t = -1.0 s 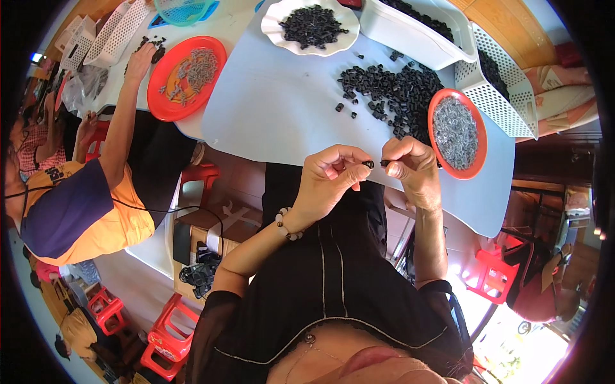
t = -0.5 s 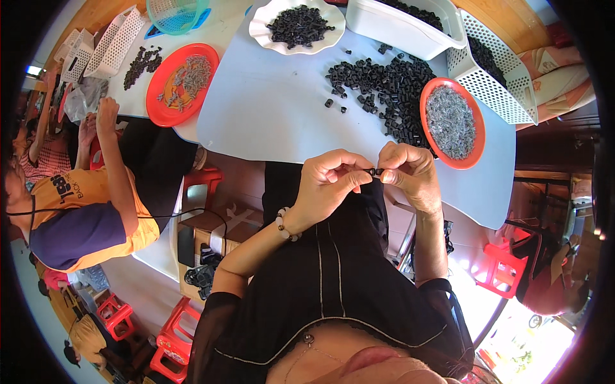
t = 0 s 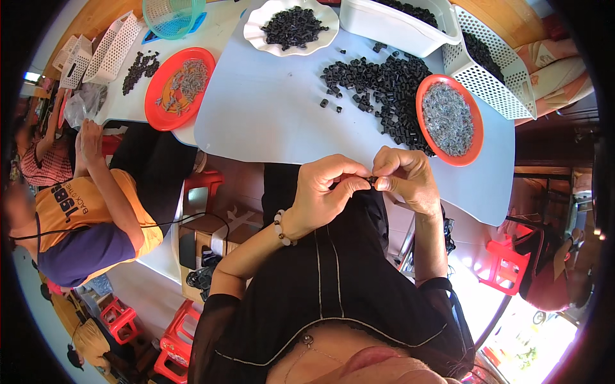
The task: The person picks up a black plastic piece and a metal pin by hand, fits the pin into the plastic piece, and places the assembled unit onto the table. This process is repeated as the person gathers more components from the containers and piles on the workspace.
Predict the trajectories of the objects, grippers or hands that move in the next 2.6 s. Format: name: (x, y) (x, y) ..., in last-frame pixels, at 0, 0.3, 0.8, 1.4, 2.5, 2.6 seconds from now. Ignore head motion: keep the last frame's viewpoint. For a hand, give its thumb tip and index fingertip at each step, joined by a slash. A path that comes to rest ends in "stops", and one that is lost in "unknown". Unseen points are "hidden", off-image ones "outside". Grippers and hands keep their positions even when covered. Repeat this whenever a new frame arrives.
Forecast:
small black plastic housing: (370, 180) (370, 184) (368, 166) (375, 167) hidden hidden
black plastic insert with metal pin: (375, 180) (374, 184) (372, 165) (380, 165) hidden hidden
left hand: (362, 182)/(363, 175) (365, 184)/(365, 178) (363, 168)/(364, 162) (370, 173)/(369, 160) (363, 165)/(364, 164) (363, 165)/(364, 165)
right hand: (374, 184)/(379, 177) (374, 189)/(379, 183) (373, 167)/(375, 164) (397, 153)/(385, 164) (493, 62)/(496, 63) (491, 65)/(493, 65)

